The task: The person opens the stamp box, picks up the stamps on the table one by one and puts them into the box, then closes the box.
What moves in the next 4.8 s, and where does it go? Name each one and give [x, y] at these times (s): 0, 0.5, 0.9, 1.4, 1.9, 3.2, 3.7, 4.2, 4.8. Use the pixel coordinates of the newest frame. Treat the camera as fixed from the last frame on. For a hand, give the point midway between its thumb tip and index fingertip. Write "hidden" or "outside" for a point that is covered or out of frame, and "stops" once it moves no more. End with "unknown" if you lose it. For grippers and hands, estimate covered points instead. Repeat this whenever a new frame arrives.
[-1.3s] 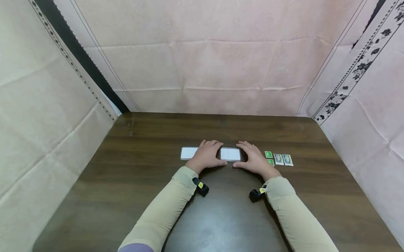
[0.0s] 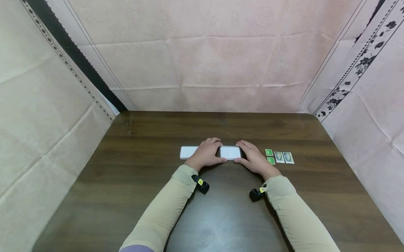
clear plastic box lid: [230, 152] [231, 151] [232, 148] [234, 140] [232, 135] stops
left hand: [223, 153] [223, 152] [223, 152] [223, 153] [223, 152] [223, 153] [223, 153] [223, 152] [193, 143]
right hand: [233, 152] [233, 151] [235, 148] [237, 141] [235, 135] [233, 132] [233, 132] [234, 129] [232, 129]

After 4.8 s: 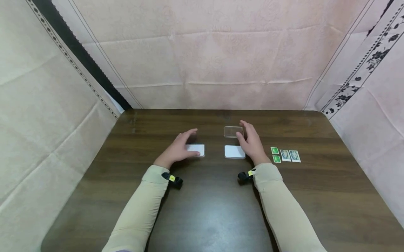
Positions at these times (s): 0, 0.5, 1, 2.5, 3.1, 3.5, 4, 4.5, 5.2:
clear plastic box lid: [194, 150] [194, 150] [194, 149] [198, 135] [198, 134] stops
left hand: [197, 141] [188, 150] stops
right hand: [237, 127] [204, 142] [196, 149] [200, 135] [199, 133] [199, 132] unknown

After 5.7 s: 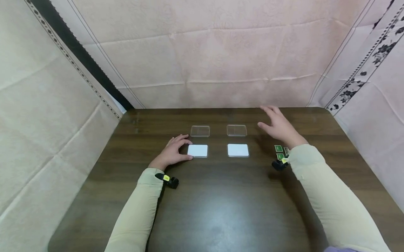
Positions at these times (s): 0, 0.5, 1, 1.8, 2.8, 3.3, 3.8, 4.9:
large white stamp with oval design: [299, 154] [299, 154] [299, 154] [299, 154] [300, 152] [300, 150] [300, 149] [302, 144]
left hand: [190, 151] [194, 147] [214, 148] [232, 148] stops
right hand: [258, 115] [286, 126] [300, 139] [298, 149] [300, 152] [299, 151] [299, 148] [302, 142]

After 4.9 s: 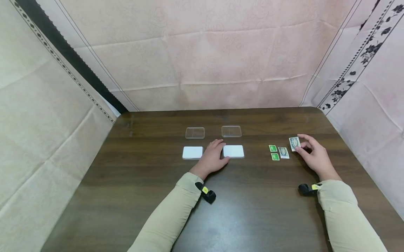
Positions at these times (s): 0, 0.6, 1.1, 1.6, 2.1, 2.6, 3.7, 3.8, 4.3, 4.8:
large white stamp with oval design: [295, 143] [293, 143] [288, 142] [273, 141] [257, 143] [246, 146] [240, 149] stops
right hand: [296, 141] [294, 140] [289, 139] [274, 139] [258, 141] [246, 143] [238, 146] stops

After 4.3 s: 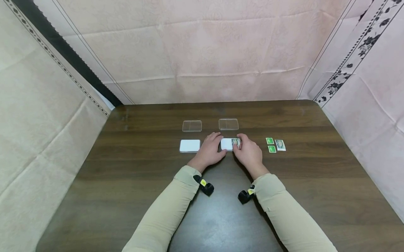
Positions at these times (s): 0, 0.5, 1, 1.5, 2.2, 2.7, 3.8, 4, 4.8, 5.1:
right hand: [235, 140] [234, 140] [235, 140] [241, 135] [273, 134] [270, 138] [268, 138] stops

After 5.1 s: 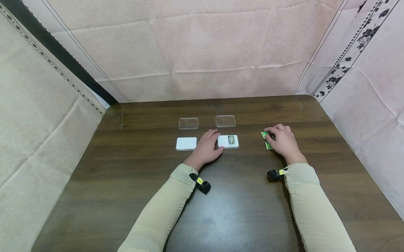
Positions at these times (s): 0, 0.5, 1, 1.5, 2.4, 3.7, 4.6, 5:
small green stamp: [265, 134] [266, 136] [264, 135] [264, 133] [266, 130] [236, 132] [224, 139] [222, 140]
right hand: [265, 133] [264, 135] [263, 135] [263, 132] [264, 128] [236, 130] [223, 138] [221, 140]

